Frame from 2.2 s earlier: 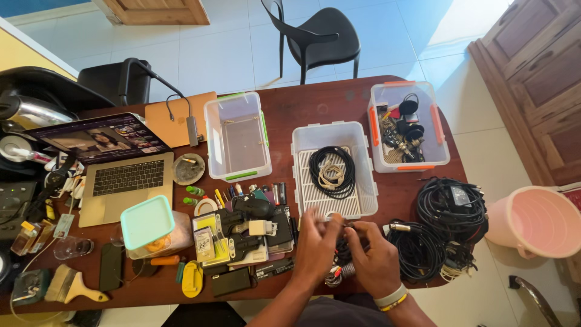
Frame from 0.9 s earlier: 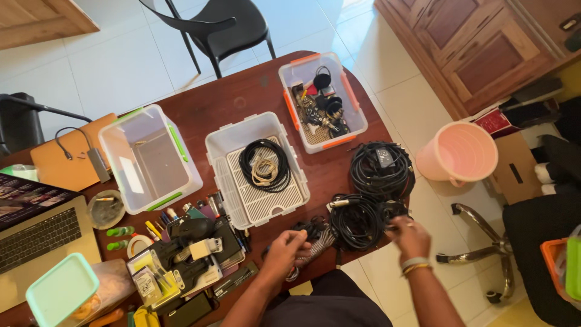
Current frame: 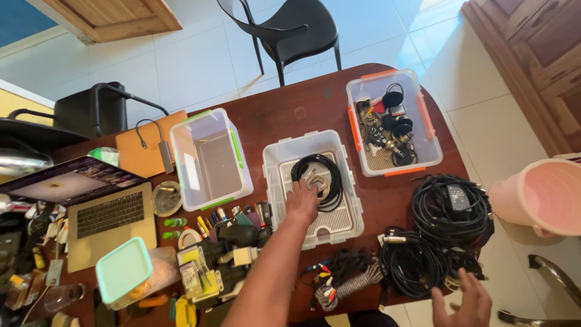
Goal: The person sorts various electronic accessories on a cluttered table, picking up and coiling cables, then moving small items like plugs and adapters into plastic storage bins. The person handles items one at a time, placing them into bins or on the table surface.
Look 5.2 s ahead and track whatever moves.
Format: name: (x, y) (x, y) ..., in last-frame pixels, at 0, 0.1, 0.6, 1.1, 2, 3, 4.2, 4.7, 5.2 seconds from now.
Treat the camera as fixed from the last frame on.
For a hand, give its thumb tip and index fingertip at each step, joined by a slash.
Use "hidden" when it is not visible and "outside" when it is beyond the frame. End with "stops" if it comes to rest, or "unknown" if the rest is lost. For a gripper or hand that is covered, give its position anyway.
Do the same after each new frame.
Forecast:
large beige cable coil: (316, 182) (316, 182) (307, 200) (314, 250) (328, 246) (332, 259) (309, 295) (319, 291) (420, 277)
small beige cable coil: (317, 182) (317, 182) (305, 199) (314, 255) (452, 261) (452, 271) stops
left hand: (311, 205)/(313, 190) (310, 200)/(314, 191) (293, 196)/(302, 199) (295, 241)/(306, 238) (322, 239)/(323, 244) (294, 261)/(305, 253) (293, 281)/(293, 263) (308, 262)/(309, 259) (320, 262)/(317, 251)
right hand: (434, 294)/(462, 273) (430, 295)/(454, 272) (386, 248)/(388, 233) (328, 247)/(313, 244) (454, 261)/(469, 256) (351, 267)/(347, 245) (321, 298)/(318, 270) (325, 288)/(326, 263) (428, 279)/(433, 267)

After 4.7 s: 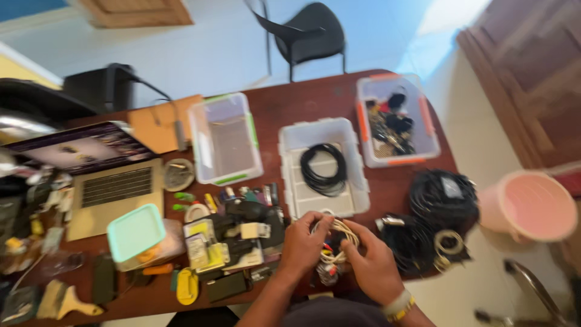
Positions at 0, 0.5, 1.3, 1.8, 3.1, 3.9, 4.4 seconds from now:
large beige cable coil: (337, 242) (419, 249) (448, 239) stops
thick black cable coil: (324, 169) (324, 169) (324, 169) (324, 166) (293, 181) (308, 209) (324, 208)
left hand: (329, 214)/(328, 215) (337, 220)/(333, 213) (329, 203)/(327, 200) (321, 190)/(324, 170) (250, 169)/(265, 165) (274, 178)/(272, 192) (289, 181)/(299, 198)
right hand: (342, 240)/(342, 220) (427, 252)/(431, 242) (456, 238)/(472, 231) (442, 246)/(452, 234) (325, 179)/(316, 162) (323, 194)/(319, 177) (344, 202)/(344, 189)

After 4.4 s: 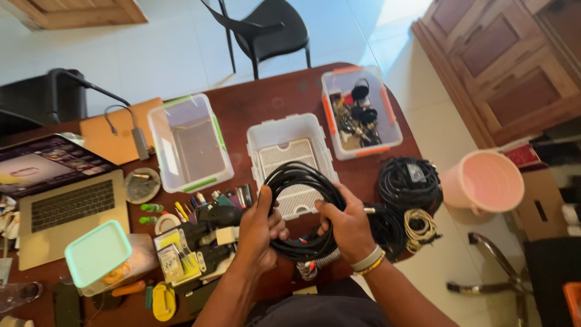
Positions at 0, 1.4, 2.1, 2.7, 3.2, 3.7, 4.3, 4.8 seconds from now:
thick black cable coil: (300, 211) (388, 234) (386, 227) stops
clear plastic bin with white grate: (292, 163) (294, 172) (267, 146) (245, 113) (243, 112) (243, 105) (244, 99) (244, 99)
left hand: (263, 189)/(275, 204) (277, 209)/(250, 208) (242, 181)/(239, 173) (222, 144)/(221, 140) (218, 142)/(211, 143) (221, 136)/(213, 137) (280, 151)/(276, 147) (239, 197)/(236, 197)
right hand: (318, 204)/(317, 191) (397, 237)/(427, 233) (352, 251)/(371, 235) (343, 210)/(350, 200) (333, 149)/(334, 142) (329, 151)/(330, 146) (329, 115)/(332, 118) (332, 121)/(337, 122)

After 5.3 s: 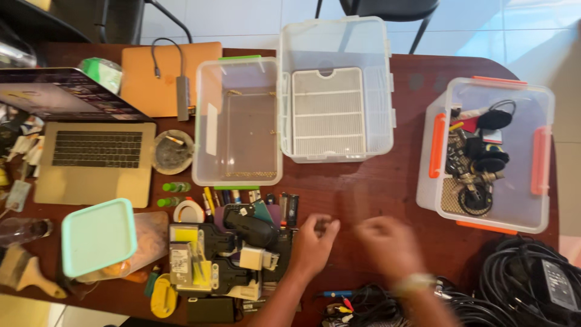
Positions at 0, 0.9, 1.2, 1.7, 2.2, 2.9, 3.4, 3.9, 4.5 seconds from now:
silver metal clamp with stem: hidden hidden (487, 173) (357, 214) stops
Y-shaped metal clamp: hidden hidden hidden hidden hidden (499, 175) (386, 216) (377, 215) (378, 217)
left hand: (336, 225)/(328, 220) (349, 214)/(331, 209) (343, 218)/(331, 214) (343, 219)/(334, 212) (349, 219)/(339, 209) (335, 222)/(325, 212) (346, 225)/(334, 212) (352, 226)/(337, 211) (355, 228)/(337, 212)
right hand: (366, 231)/(370, 230) (472, 192)/(493, 190) (487, 181)/(496, 181) (356, 222)/(362, 224) (378, 226)/(388, 218) (505, 170)/(546, 166) (381, 217)/(392, 198) (378, 221)/(390, 197) (382, 224)/(387, 200)

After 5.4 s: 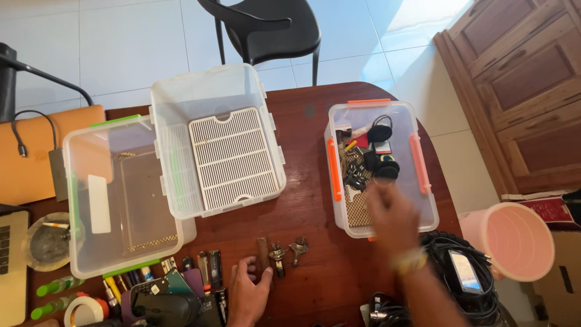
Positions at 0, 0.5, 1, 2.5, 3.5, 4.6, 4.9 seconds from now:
brown smoking pipe: hidden hidden (304, 222) (249, 251) (240, 253) (245, 256) (245, 256)
small flat black plate: hidden hidden hidden (359, 174) (312, 261) stops
black angled mount clip: hidden hidden hidden hidden hidden (355, 177) (372, 178)
left hand: (269, 269)/(252, 260) (268, 271)/(253, 260) (234, 268)/(235, 263) (256, 271)/(248, 264) (257, 275)/(256, 270) (277, 282)/(277, 277) (279, 281)/(280, 279)
right hand: (362, 197)/(365, 193) (348, 154)/(353, 155) (307, 257)/(304, 255) (358, 181)/(366, 174) (312, 262)/(316, 258) (359, 187)/(367, 181) (370, 193)/(379, 187)

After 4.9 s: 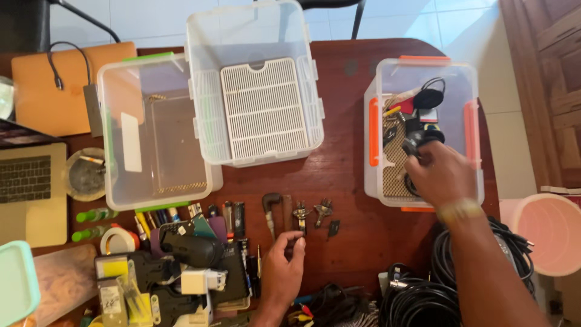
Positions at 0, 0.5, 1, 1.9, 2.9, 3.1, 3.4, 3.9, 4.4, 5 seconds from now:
black angled mount clip: (415, 145) (348, 226) (352, 230) stops
small curved black mount piece: (389, 134) (389, 134) (389, 134) (389, 134) (389, 134) (389, 134) (388, 125) (354, 221) (343, 213) (340, 210)
left hand: (302, 240)/(302, 238) (323, 246)/(317, 235) (338, 242)/(331, 233) (310, 236)/(309, 237) (321, 236)/(318, 235) (325, 233)/(322, 233) (315, 233)/(314, 234) (305, 240)/(304, 241) (302, 249)/(300, 247) (310, 244)/(309, 244)
right hand: (409, 161)/(420, 156) (355, 241)/(362, 234) (375, 213)/(381, 210) (410, 192)/(414, 190) (388, 183)/(391, 181) (393, 129)/(401, 120) (384, 126)/(394, 113) (358, 227)/(356, 211) (353, 216)/(346, 203) (382, 123)/(389, 127)

